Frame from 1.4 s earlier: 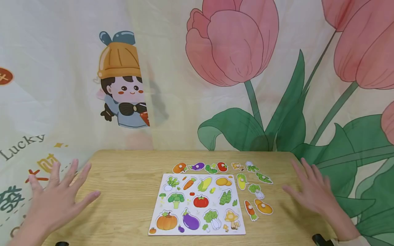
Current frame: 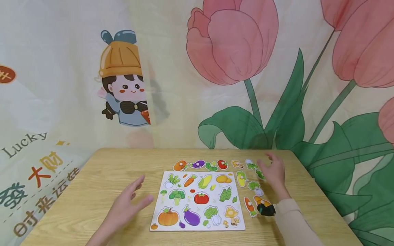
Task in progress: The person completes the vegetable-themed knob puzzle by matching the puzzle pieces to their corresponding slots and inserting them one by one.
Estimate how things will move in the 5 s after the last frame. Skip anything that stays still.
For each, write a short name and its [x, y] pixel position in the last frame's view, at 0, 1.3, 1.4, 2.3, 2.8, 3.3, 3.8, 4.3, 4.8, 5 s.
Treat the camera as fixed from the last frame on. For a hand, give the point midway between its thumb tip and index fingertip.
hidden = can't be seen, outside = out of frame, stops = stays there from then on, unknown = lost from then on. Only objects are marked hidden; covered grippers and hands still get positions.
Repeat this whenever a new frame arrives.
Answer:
white radish puzzle piece: [251, 165] [251, 165] [251, 165] [250, 164] [250, 164] [250, 163] [243, 163] [223, 167] [201, 176] [194, 178]
left hand: [141, 183] [154, 204] [154, 205] [154, 209] stops
right hand: [251, 156] [245, 159] [244, 160] [241, 161] [241, 161] [242, 161] [234, 160] [214, 165] [192, 172] [185, 174]

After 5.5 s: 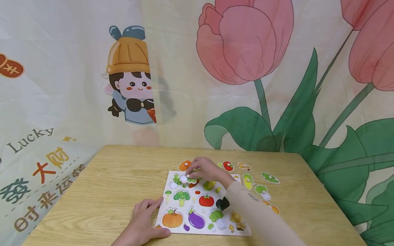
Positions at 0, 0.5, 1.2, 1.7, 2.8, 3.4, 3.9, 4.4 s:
white radish puzzle piece: [188, 180] [182, 182] [178, 183] stops
right hand: [179, 176] [172, 177] [168, 178] stops

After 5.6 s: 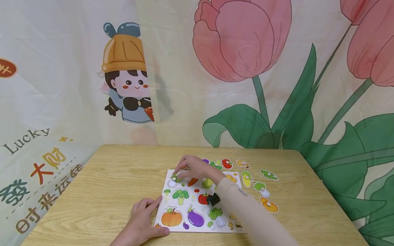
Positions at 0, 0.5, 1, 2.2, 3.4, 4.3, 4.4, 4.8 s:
right hand: [168, 175] [186, 170] [222, 173] [247, 197] [242, 197] [241, 198] [241, 198] [244, 199]

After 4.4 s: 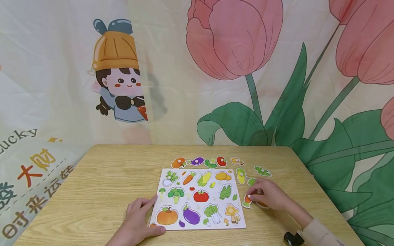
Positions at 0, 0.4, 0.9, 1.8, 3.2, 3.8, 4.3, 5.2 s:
orange carrot puzzle piece: [248, 199] [248, 199] [248, 198] [248, 198] [230, 186] [202, 177] [188, 177] [188, 178]
right hand: [236, 195] [239, 196] [238, 198] [237, 193] [218, 185] [192, 175] [181, 173] [178, 176]

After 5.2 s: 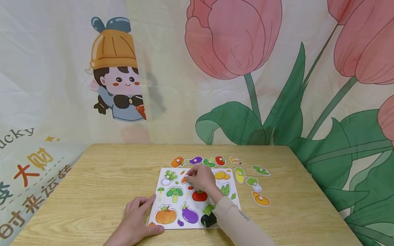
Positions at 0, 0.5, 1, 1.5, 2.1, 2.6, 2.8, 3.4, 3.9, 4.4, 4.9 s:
right hand: [177, 175] [176, 176] [176, 176] [179, 173] [203, 164] [227, 165] [230, 167] [230, 170] [228, 173] [229, 172] [229, 170]

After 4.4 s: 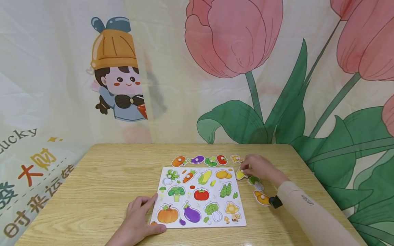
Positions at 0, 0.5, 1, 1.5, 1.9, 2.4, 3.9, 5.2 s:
yellow corn puzzle piece: [241, 173] [239, 169] [241, 169] [241, 171] [240, 171] [240, 170] [203, 178] [204, 178]
right hand: [231, 171] [231, 169] [233, 169] [232, 170] [230, 168] [231, 169] [195, 174] [195, 174]

